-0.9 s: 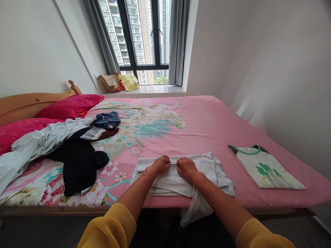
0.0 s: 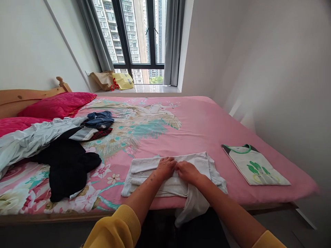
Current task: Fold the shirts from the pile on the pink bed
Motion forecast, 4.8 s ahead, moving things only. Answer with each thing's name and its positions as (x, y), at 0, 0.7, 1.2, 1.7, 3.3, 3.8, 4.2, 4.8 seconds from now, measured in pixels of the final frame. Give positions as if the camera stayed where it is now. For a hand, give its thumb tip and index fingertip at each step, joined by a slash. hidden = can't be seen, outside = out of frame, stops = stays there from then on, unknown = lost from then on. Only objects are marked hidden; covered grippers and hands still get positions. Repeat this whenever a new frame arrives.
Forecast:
light grey long-sleeved shirt: (176, 179) (176, 178) (176, 178) (172, 177) (175, 172) (173, 173) (171, 175) (174, 174)
left hand: (176, 166)/(179, 165) (138, 166)/(143, 160) (137, 163)/(138, 158) (138, 158)/(139, 153) (190, 163)/(192, 159) (190, 163)/(192, 158) (192, 163)/(193, 159) (182, 210)/(183, 211)
right hand: (179, 168)/(177, 169) (183, 168)/(181, 164) (184, 171)/(182, 167) (183, 167)/(182, 162) (204, 150)/(206, 153) (200, 153)/(197, 148) (210, 162)/(205, 156) (206, 173)/(202, 165)

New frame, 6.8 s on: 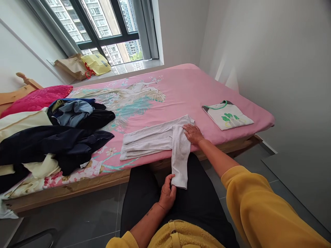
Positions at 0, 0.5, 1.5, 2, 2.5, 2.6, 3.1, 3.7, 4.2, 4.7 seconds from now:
left hand: (174, 186)/(174, 176) (168, 189)/(168, 186) (177, 187)/(179, 190) (180, 188)/(181, 187) (177, 195)/(182, 185) (176, 195)/(181, 185) (174, 180)/(180, 183) (172, 187)/(177, 176) (182, 161)/(187, 165) (133, 126)/(132, 127)
right hand: (185, 132)/(182, 128) (184, 132)/(182, 128) (183, 132)/(181, 128) (168, 138)/(170, 129) (167, 139)/(170, 131) (168, 141)/(170, 134) (185, 166)/(178, 169) (179, 173)/(174, 176) (194, 160)/(186, 165) (188, 155)/(186, 158)

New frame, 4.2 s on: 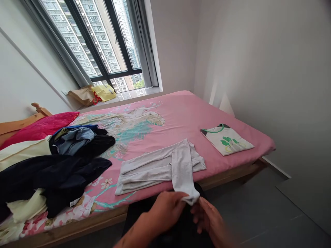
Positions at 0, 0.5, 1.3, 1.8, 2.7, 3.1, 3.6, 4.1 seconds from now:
left hand: (186, 202)/(192, 206) (134, 154)/(133, 155) (133, 155)/(132, 153) unknown
right hand: (199, 198)/(191, 204) (193, 191)/(191, 193) (176, 147)/(177, 148) (176, 145)/(175, 146) (178, 145)/(178, 147) (176, 148)/(174, 145) (161, 161)/(164, 147) (171, 167)/(169, 158)

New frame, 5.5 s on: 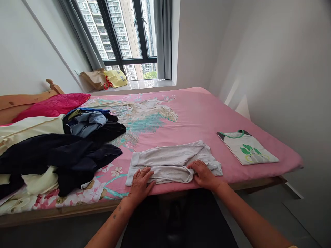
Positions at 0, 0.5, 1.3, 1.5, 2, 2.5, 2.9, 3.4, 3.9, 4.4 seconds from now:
left hand: (153, 181)/(154, 172) (152, 183)/(152, 166) (150, 178)/(153, 172) (149, 173)/(151, 173) (146, 166)/(143, 169) (142, 165)/(141, 166) (142, 167)/(140, 164) (142, 163)/(142, 159) (187, 149)/(183, 153) (187, 145)/(183, 150)
right hand: (198, 175)/(188, 170) (197, 177)/(189, 172) (189, 160)/(188, 161) (188, 157)/(189, 160) (188, 160)/(187, 158) (191, 150)/(189, 151) (193, 155)/(189, 153) (202, 152)/(200, 153) (216, 165)/(211, 158) (216, 166)/(212, 163)

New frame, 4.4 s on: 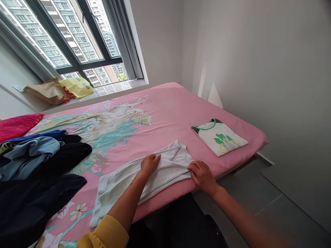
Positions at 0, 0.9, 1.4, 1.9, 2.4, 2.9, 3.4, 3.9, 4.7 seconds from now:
light grey long-sleeved shirt: (147, 178) (144, 178) (145, 177) (145, 180) (156, 180) (156, 180) (159, 178) (158, 179) (162, 179)
left hand: (160, 155)/(158, 162) (163, 171)/(171, 167) (167, 172)/(167, 159) (171, 179)/(167, 161) (122, 199)/(118, 183) (91, 223)/(92, 214) (88, 229)/(89, 223) (90, 229)/(93, 223) (85, 225)/(91, 215)
right hand: (193, 172)/(188, 170) (188, 170)/(185, 166) (189, 168)/(188, 166) (179, 167)/(176, 163) (167, 181)/(163, 169) (119, 188)/(118, 188) (118, 184)/(119, 180) (125, 182)/(123, 180) (107, 195)/(105, 190)

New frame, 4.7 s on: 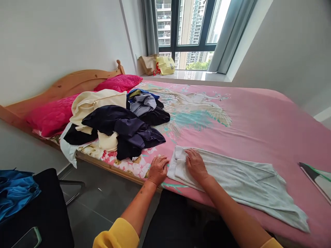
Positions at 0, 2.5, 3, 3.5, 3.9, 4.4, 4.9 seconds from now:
light grey long-sleeved shirt: (233, 180) (249, 172) (245, 173) (244, 172) (242, 173) (239, 172) (244, 172)
left hand: (166, 164)/(171, 161) (256, 153)/(250, 143) (275, 171)/(272, 159) (285, 177)/(277, 164) (283, 177)/(276, 164) (290, 182)/(283, 167) (305, 195)/(290, 171)
right hand: (188, 157)/(184, 152) (241, 153)/(230, 140) unknown

